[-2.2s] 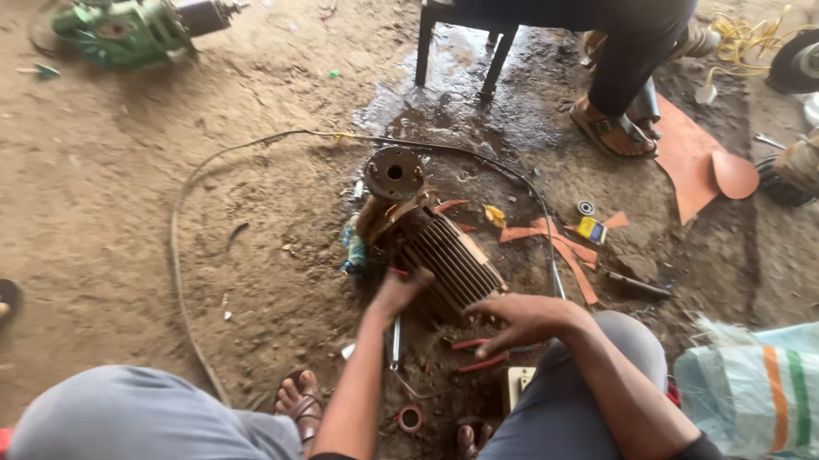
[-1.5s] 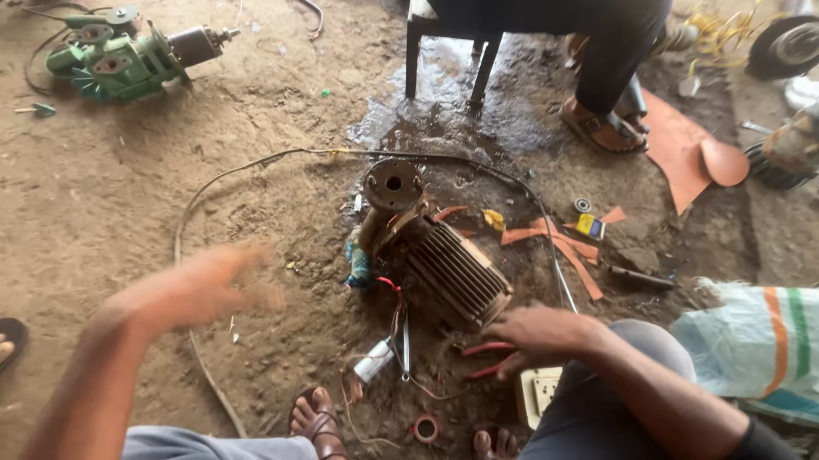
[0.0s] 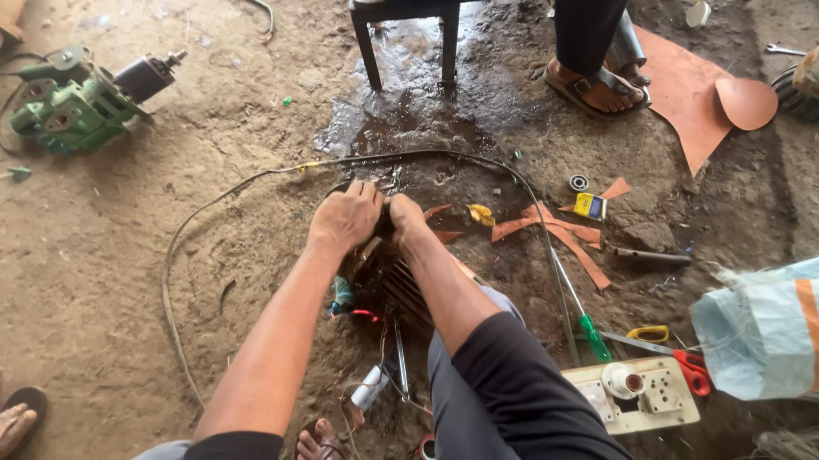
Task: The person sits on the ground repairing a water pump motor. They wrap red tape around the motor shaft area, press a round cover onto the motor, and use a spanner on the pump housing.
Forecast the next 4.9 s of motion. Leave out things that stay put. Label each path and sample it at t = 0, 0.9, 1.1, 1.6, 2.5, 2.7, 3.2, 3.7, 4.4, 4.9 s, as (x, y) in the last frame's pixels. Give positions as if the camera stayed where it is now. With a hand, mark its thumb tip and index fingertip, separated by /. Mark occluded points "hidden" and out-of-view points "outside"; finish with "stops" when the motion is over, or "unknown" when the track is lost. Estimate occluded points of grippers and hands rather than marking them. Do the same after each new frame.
round dark brown flange gasket: (376, 212) (364, 211) (361, 210) (356, 209) (353, 206) (352, 208) (353, 201) (363, 202) stops
left hand: (371, 205)/(366, 202) (375, 221)/(358, 204) (373, 220)/(362, 205) (372, 220)/(361, 208) (358, 213)/(352, 209) (350, 227)/(345, 222) (352, 221)/(326, 214) (349, 209)/(338, 215) (335, 197)/(337, 219) (354, 206)/(336, 218)
right hand: (384, 195)/(374, 196) (383, 186)/(367, 197) (380, 179)/(364, 193) (377, 202)/(373, 203) (364, 188)/(372, 182) (356, 187)/(371, 186) (350, 189)/(353, 176) (357, 182)/(352, 178) (350, 188)/(349, 185) (351, 196)/(349, 182)

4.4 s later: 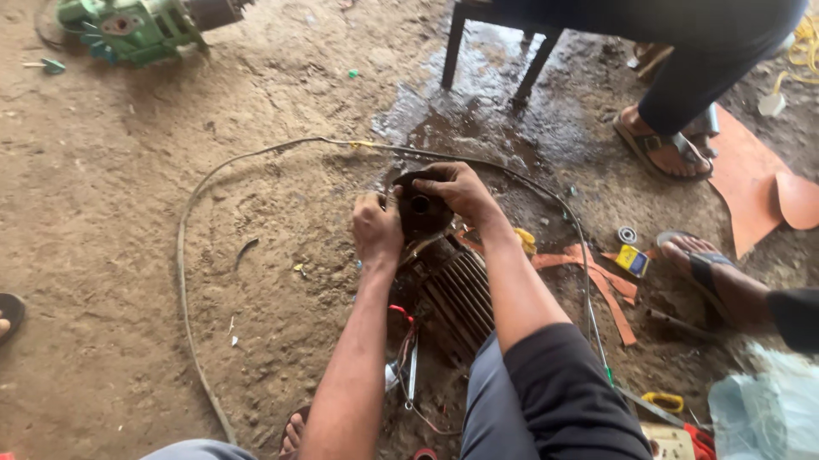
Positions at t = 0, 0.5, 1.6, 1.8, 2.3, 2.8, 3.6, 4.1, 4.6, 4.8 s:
left hand: (395, 188)/(387, 209) (412, 202)/(388, 209) (398, 209)/(390, 209) (398, 207)/(389, 207) (400, 203)/(391, 200) (402, 203)/(396, 200) (408, 211)/(392, 199) (402, 207)/(404, 204) (409, 210)/(407, 198) (408, 211)/(403, 198)
right hand: (415, 184)/(413, 180) (413, 191)/(413, 177) (429, 202)/(437, 176) (434, 197)/(438, 180) (437, 200)/(436, 182) (441, 212)/(439, 183) (436, 200)/(430, 186) (441, 209)/(441, 188) (440, 210)/(435, 189) (438, 211)/(433, 191)

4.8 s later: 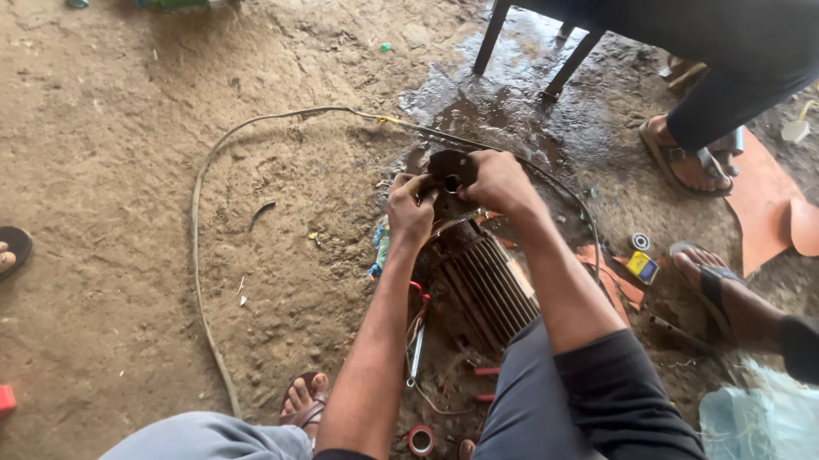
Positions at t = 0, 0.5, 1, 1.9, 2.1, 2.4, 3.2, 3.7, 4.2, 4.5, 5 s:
left hand: (434, 191)/(430, 177) (427, 192)/(421, 186) (435, 190)/(426, 186) (440, 186)/(432, 182) (440, 185)/(431, 178) (440, 182)/(437, 194) (441, 178)/(422, 185) (439, 182)/(421, 195) (426, 180)/(417, 186) (444, 183)/(424, 192) (447, 180)/(445, 185)
right hand: (465, 195)/(462, 174) (468, 199)/(470, 177) (465, 195)/(471, 184) (461, 185)/(479, 196) (459, 182)/(469, 192) (464, 184)/(470, 198) (459, 188)/(462, 207) (456, 188)/(460, 209) (427, 216)/(458, 183) (437, 205)/(449, 200) (440, 199)/(454, 192)

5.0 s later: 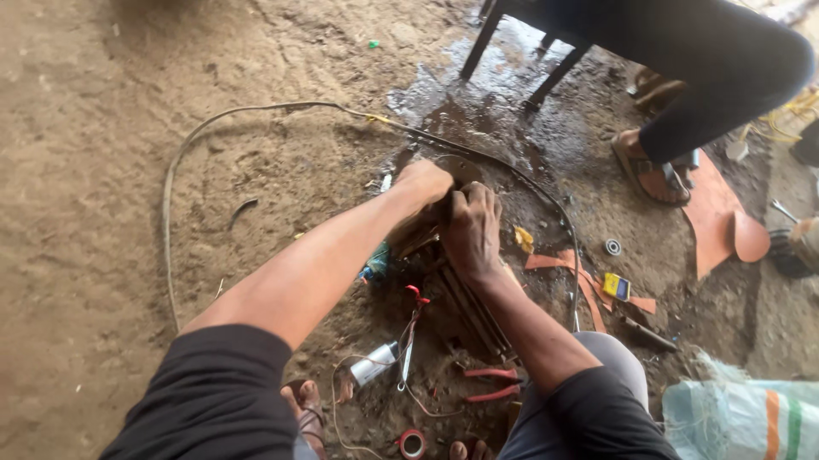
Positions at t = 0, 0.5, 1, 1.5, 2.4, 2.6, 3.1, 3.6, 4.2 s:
round dark brown flange gasket: (458, 183) (466, 186) (470, 184) (464, 178) (466, 188) (464, 193) (448, 188) (445, 186) (439, 182)
long green-handled screwdriver: (581, 321) (581, 321) (581, 321) (581, 321) (581, 321) (581, 321) (581, 321) (559, 346) (681, 323)
left hand: (439, 184)/(435, 189) (443, 179)/(442, 178) (447, 187)/(443, 186) (442, 213)/(439, 193) (434, 206)/(433, 192) (437, 215)/(433, 194) (355, 204)/(343, 186) (418, 193)/(422, 189) (438, 228)/(431, 205)
right hand: (439, 203)/(452, 197) (445, 229)/(449, 203) (444, 226)/(454, 204) (448, 229)/(465, 194) (454, 247)/(462, 206) (437, 349)/(434, 329) (715, 356)/(724, 334) (559, 387)/(581, 391) (681, 373)/(659, 366)

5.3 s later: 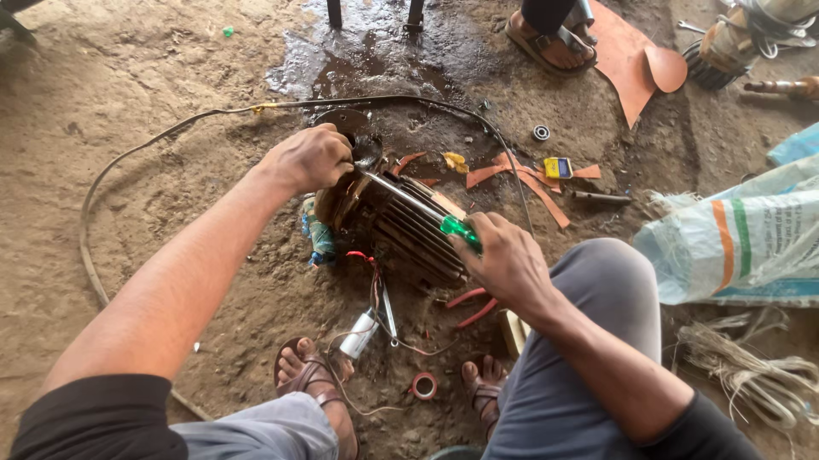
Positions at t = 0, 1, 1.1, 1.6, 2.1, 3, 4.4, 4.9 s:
round dark brown flange gasket: (346, 137) (348, 135) (348, 136) (350, 137) (352, 134) (347, 140) hidden outside
long green-handled screwdriver: (422, 208) (399, 223) (400, 209) (386, 214) (383, 218) (400, 202) (431, 260) (442, 249)
left hand: (348, 169)/(336, 174) (337, 174)/(345, 148) (336, 176)/(344, 150) (337, 179)/(342, 148) (337, 179)/(342, 134) (331, 175)/(334, 148) outside outside
right hand: (453, 239)/(470, 231) (427, 257)/(411, 220) (436, 247)/(415, 213) (415, 258)/(398, 215) (401, 259)/(391, 215) (431, 215)/(399, 194) (462, 269)/(449, 236) (467, 267)/(454, 229)

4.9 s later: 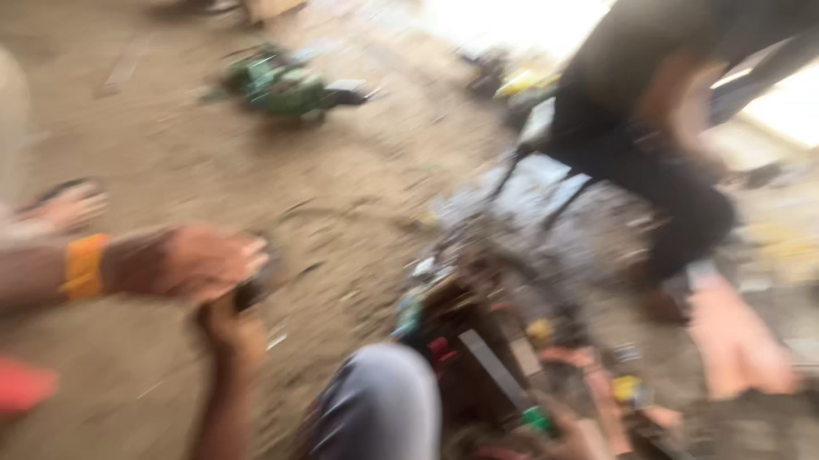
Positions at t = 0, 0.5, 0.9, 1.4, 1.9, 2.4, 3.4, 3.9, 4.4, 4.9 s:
round dark brown flange gasket: (251, 275) (125, 160) (125, 160) hidden hidden hidden hidden hidden hidden hidden
long green-handled screwdriver: (512, 390) (660, 362) (664, 452) (640, 448) stops
left hand: (215, 281)/(223, 265) (244, 278)/(260, 276) (295, 384)/(284, 378) (325, 235)/(314, 235) (412, 207)/(415, 194) (394, 178)/(391, 178) (417, 165)/(409, 166) (463, 209)/(464, 180) (443, 183)/(443, 162) (410, 286)/(407, 244)
right hand: (514, 430)/(518, 390) (652, 404)/(667, 388) (671, 446)/(689, 449) (678, 434)/(697, 446) (582, 271)/(586, 244) (417, 220)/(395, 228) (452, 219)/(444, 183) (487, 215)/(453, 194) (435, 353)/(436, 323) (521, 395)/(521, 390)

